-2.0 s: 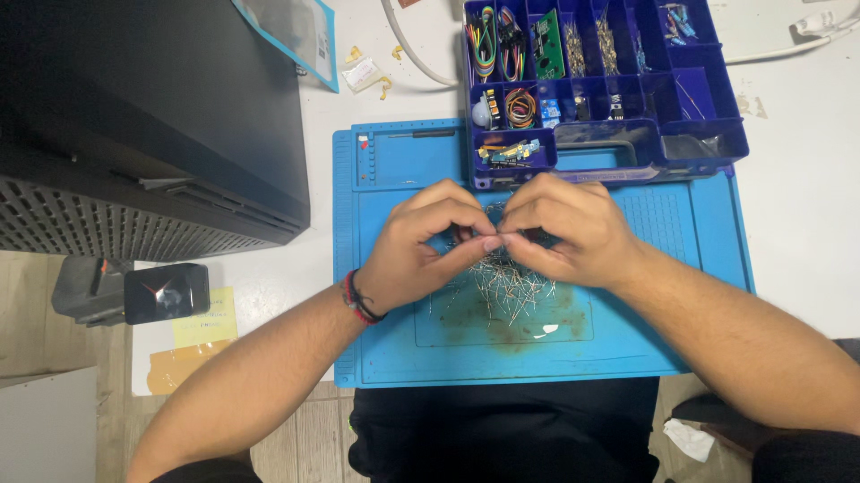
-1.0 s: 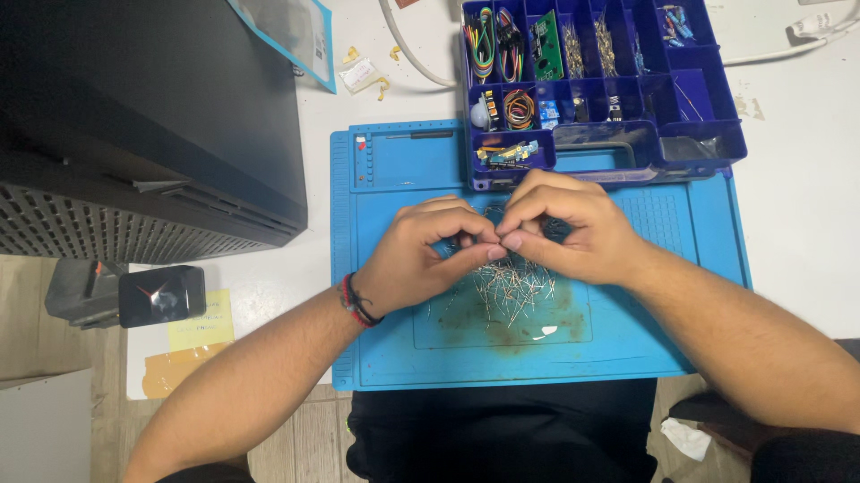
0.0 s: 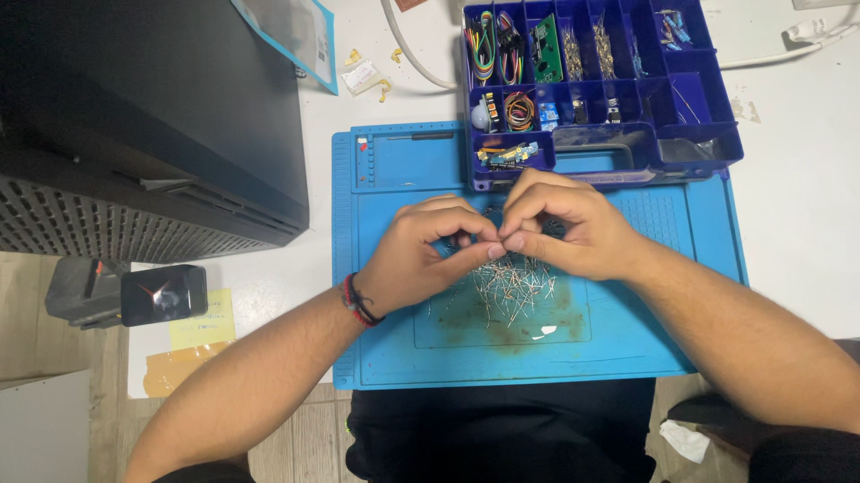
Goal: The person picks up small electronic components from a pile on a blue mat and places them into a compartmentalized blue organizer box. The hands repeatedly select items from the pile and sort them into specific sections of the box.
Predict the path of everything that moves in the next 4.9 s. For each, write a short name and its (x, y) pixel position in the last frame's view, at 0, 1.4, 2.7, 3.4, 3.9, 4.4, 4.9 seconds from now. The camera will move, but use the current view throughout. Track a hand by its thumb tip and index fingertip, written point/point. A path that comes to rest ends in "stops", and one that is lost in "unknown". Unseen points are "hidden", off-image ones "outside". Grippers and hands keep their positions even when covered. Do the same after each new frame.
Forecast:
small resistor with wire leads: (503, 241) (500, 236) (497, 224) hidden hidden hidden hidden
left hand: (499, 248)/(498, 241) (495, 238)/(501, 234) (490, 226)/(497, 219) (475, 249)/(469, 244) (432, 239)/(442, 230) (432, 260)/(436, 260) (460, 251)/(452, 260)
right hand: (502, 238)/(498, 235) (504, 231)/(501, 229) (487, 252)/(495, 184) (582, 71)/outside (578, 100)/(641, 96) (498, 234)/(505, 222) (476, 260)/(485, 243)

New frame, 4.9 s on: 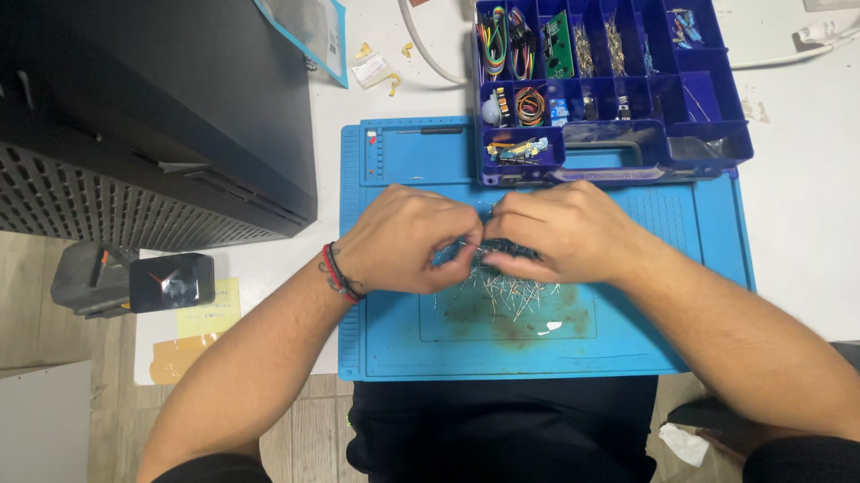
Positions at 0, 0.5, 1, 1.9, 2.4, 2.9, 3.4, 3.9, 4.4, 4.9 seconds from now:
small blue resistor with wire leads: (478, 248) (485, 238) (486, 230) (501, 217) (502, 216) (498, 219) (497, 218) (500, 218) (494, 211) (491, 215)
left hand: (469, 243)/(461, 252) (482, 241)/(477, 237) (483, 233)/(477, 231) (492, 217)/(502, 218) (493, 221)/(494, 214) (490, 218)/(485, 218) (493, 218)/(495, 212) (489, 220)/(498, 223) (489, 213)/(496, 212) (484, 218)/(488, 216)
right hand: (485, 253)/(494, 237) (495, 230)/(503, 233) (497, 223)/(501, 221) (508, 207)/(507, 211) (506, 210)/(516, 220) (502, 212)/(501, 213) (504, 215)/(503, 215) (501, 214)/(500, 215) (500, 208)/(495, 207) (500, 212)/(503, 211)

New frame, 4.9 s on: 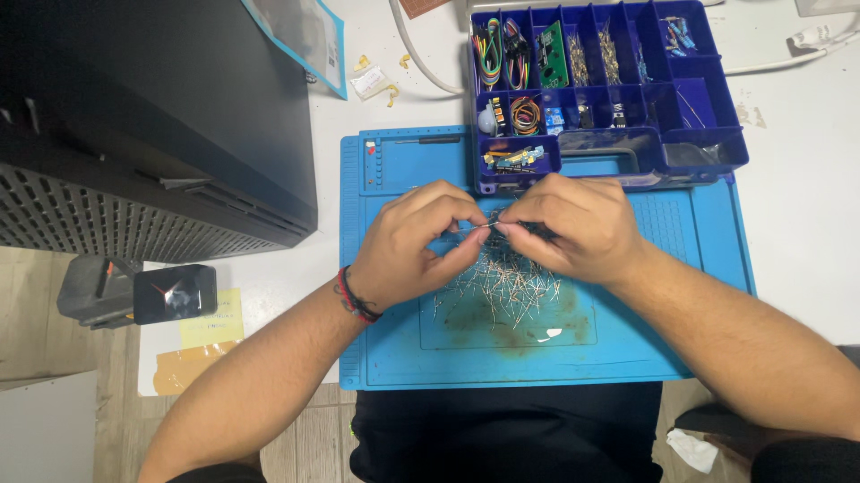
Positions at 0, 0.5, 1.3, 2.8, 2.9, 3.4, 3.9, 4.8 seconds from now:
left hand: (482, 228)/(485, 225) (490, 235)/(489, 237) (485, 231)/(489, 232) (490, 226)/(496, 223) (490, 227)/(496, 223) (486, 223)/(491, 221) (487, 220)/(489, 210) (495, 248)/(490, 233)
right hand: (497, 221)/(501, 220) (498, 234)/(496, 233) (501, 229)/(497, 226) (500, 216)/(498, 217) (501, 214)/(497, 219) (503, 214)/(498, 220) (510, 213)/(512, 212) (649, 55)/(647, 32)

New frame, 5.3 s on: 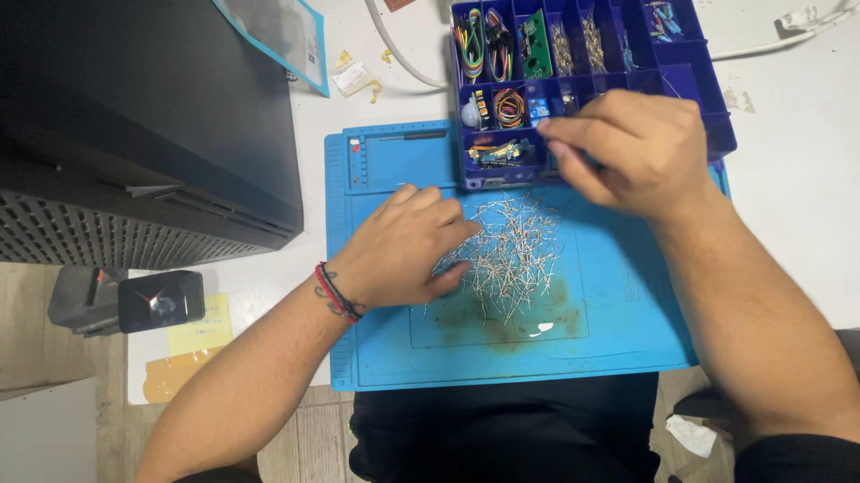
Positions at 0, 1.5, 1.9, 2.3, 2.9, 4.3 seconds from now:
left hand: (469, 268)/(475, 231) (477, 234)/(475, 231) (480, 235)/(485, 224) (474, 232)/(481, 228) (475, 233)/(484, 227) (478, 238)/(473, 227)
right hand: (552, 134)/(545, 127) (492, 223)/(495, 223) (490, 228)/(489, 227) (490, 226)/(490, 225) (489, 226)/(489, 229) (478, 246)/(472, 209)

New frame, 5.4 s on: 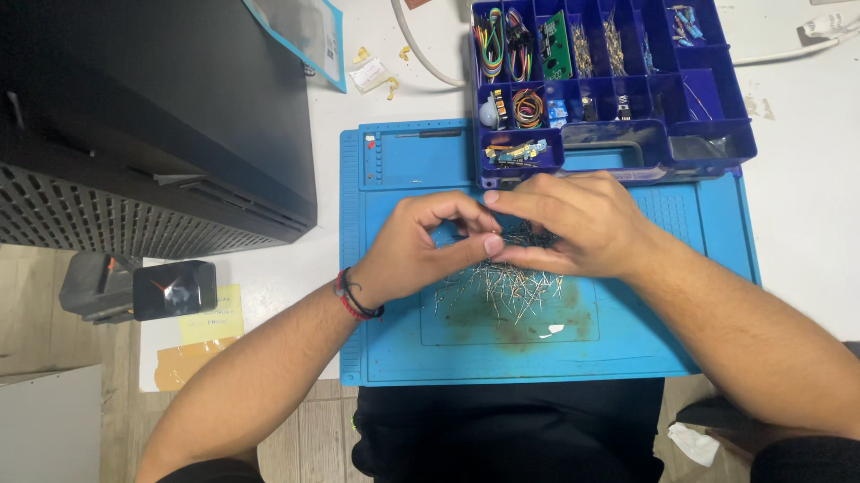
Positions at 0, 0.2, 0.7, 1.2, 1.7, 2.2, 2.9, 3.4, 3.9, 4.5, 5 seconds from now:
small blue resistor with wire leads: (489, 228) (491, 226) (515, 198) hidden hidden hidden hidden hidden hidden hidden hidden
left hand: (500, 245)/(497, 232) (495, 237)/(496, 228) (492, 224)/(491, 206) (505, 263)/(503, 243) (481, 258)/(479, 251) (473, 268)/(477, 247) (486, 232)/(494, 229) (494, 229)/(502, 224) stops
right hand: (490, 248)/(483, 197) (493, 249)/(484, 196) (511, 221)/(515, 166) (610, 77)/outside (629, 67)/outside (549, 160)/(540, 136) (504, 248)/(508, 221) (509, 221)/(512, 220) (507, 223)/(503, 225) (510, 223)/(509, 234) (507, 224)/(508, 227)

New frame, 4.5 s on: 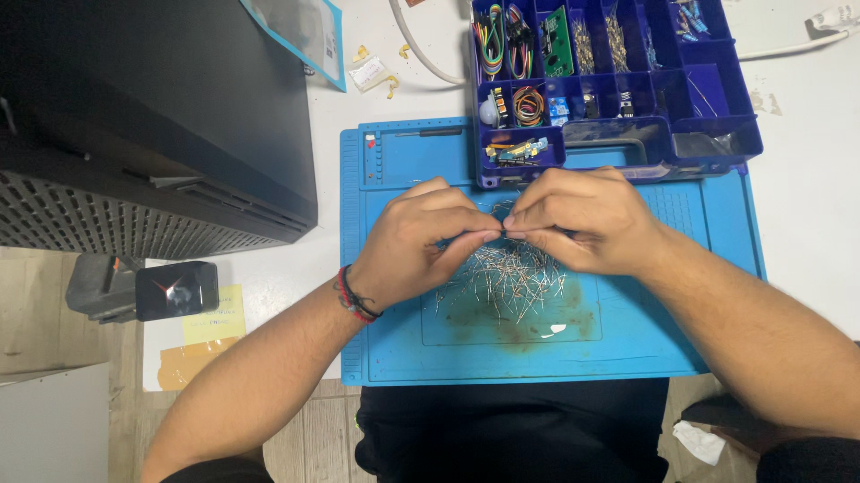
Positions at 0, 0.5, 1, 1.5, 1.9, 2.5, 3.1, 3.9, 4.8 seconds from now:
left hand: (491, 229)/(503, 229) (492, 227)/(503, 224) (491, 225)/(500, 224) (490, 227)/(496, 223) (494, 231)/(498, 228) (493, 230)/(494, 228) (498, 232)/(493, 230) (490, 227)/(492, 225) (489, 225)/(480, 226)
right hand: (510, 223)/(509, 234) (507, 224)/(508, 227) (509, 223)/(509, 226) (510, 222)/(510, 225) (504, 229)/(502, 233) (505, 224)/(510, 228) (493, 241)/(500, 230) (497, 230)/(496, 219) (498, 221)/(498, 225)

